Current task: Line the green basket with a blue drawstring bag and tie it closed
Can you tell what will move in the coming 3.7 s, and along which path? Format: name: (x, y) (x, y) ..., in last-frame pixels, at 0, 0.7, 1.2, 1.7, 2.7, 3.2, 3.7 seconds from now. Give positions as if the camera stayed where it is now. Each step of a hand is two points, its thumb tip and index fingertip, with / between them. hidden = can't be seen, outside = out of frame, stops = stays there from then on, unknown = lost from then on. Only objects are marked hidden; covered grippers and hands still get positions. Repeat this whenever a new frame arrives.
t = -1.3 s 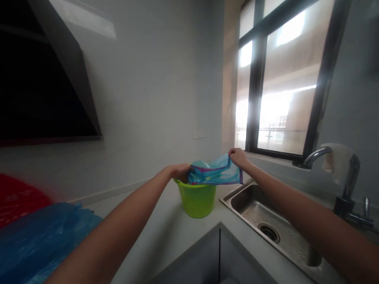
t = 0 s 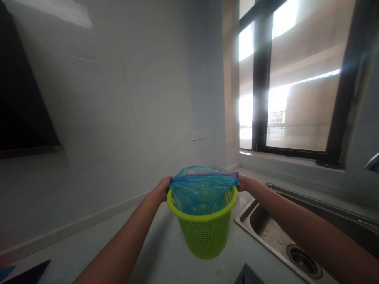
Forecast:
blue drawstring bag: hidden (204, 194) (203, 196) (205, 195) (204, 200) (204, 199) (208, 204)

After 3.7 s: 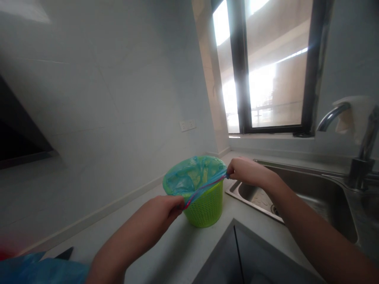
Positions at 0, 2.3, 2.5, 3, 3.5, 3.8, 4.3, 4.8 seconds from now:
green plastic basket: (199, 196) (200, 196) (199, 197) (201, 201) (198, 205) stops
left hand: (188, 208)/(186, 217) (168, 179)/(167, 181) (169, 177)/(170, 178) (166, 185)/(165, 183) (165, 187)/(163, 200) (152, 183)/(153, 186) (170, 191)/(173, 191) (163, 184)/(163, 185)
right hand: (232, 177)/(232, 180) (222, 162)/(227, 163) (222, 159)/(224, 160) (222, 160)/(224, 154) (222, 160)/(223, 157) (228, 167)/(229, 170) (224, 177)/(228, 178) (223, 167)/(228, 169)

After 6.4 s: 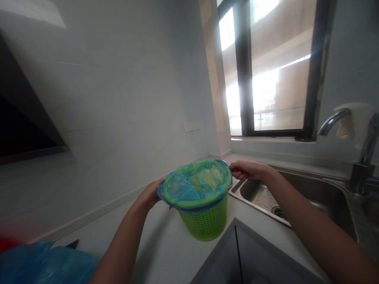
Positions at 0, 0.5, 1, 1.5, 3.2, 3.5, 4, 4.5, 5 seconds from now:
right hand: (227, 170)/(238, 169) (226, 167)/(237, 168) (222, 163)/(229, 167) (223, 161)/(226, 166) (227, 169)/(235, 168) (227, 161)/(235, 161) (228, 159)/(236, 159) (233, 157)/(235, 160) (227, 191)/(236, 196)

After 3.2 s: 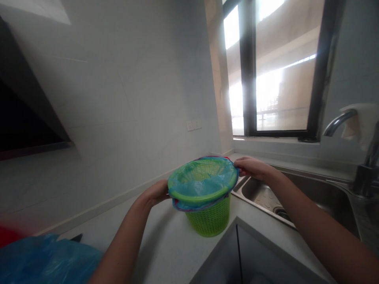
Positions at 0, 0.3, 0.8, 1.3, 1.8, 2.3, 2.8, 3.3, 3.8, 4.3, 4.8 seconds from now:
left hand: (181, 183)/(179, 186) (174, 176)/(172, 182) (167, 174)/(168, 177) (165, 177)/(162, 183) (175, 178)/(177, 181) (177, 181)/(178, 180) (175, 177)/(172, 175) (177, 182)/(179, 178) (175, 184)/(176, 180) (176, 184)/(178, 180) (168, 175)/(169, 175)
right hand: (230, 167)/(239, 167) (231, 159)/(239, 160) (231, 157)/(240, 157) (237, 156)/(238, 158) (230, 189)/(239, 194) (234, 186)/(243, 186) (236, 176)/(246, 177) (239, 167)/(241, 171) (235, 166)/(237, 162) (239, 166)/(235, 165) (227, 163)/(231, 161)

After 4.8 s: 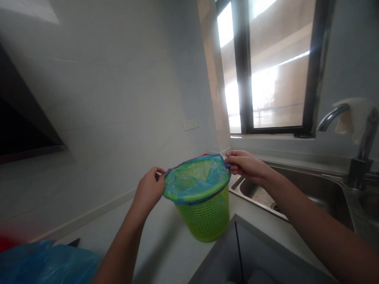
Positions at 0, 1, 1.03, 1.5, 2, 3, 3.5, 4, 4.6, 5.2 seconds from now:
blue drawstring bag: (197, 181) (203, 178) (204, 178) (204, 177) (200, 175) (194, 166) (197, 169) stops
green plastic basket: (203, 204) (208, 198) (209, 198) (208, 195) (203, 191) (199, 184) stops
left hand: (164, 176)/(166, 175) (174, 186)/(177, 194) (174, 186)/(177, 194) (177, 178)/(178, 180) (173, 176)/(170, 175) (170, 153)/(164, 148) (169, 169)/(159, 163) (162, 176)/(155, 185) (160, 181)/(159, 190) (165, 189)/(163, 192)
right hand: (223, 162)/(227, 159) (228, 151)/(228, 155) (226, 153)/(226, 156) (226, 158)/(226, 161) (225, 156)/(226, 159) (209, 140)/(213, 146) (221, 135)/(224, 136) (228, 132)/(229, 138) (225, 132)/(226, 134) (228, 132)/(228, 135)

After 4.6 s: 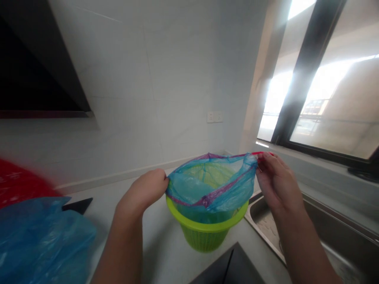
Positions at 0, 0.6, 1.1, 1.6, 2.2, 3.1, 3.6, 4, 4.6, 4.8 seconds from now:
left hand: (167, 181)/(164, 190) (170, 188)/(167, 192) (176, 190)/(172, 193) (171, 186)/(168, 189) (153, 160)/(149, 168) (166, 168)/(168, 171) (156, 156)/(152, 158) (157, 156)/(154, 157) (163, 159)/(158, 159) (160, 158)/(155, 156)
right hand: (264, 153)/(265, 156) (269, 154)/(268, 157) (266, 154)/(269, 156) (266, 154)/(267, 157) (273, 151)/(278, 156) (281, 150)/(283, 155) (280, 152)/(284, 156) (275, 152)/(279, 158) (272, 152)/(276, 158) (271, 152)/(275, 158)

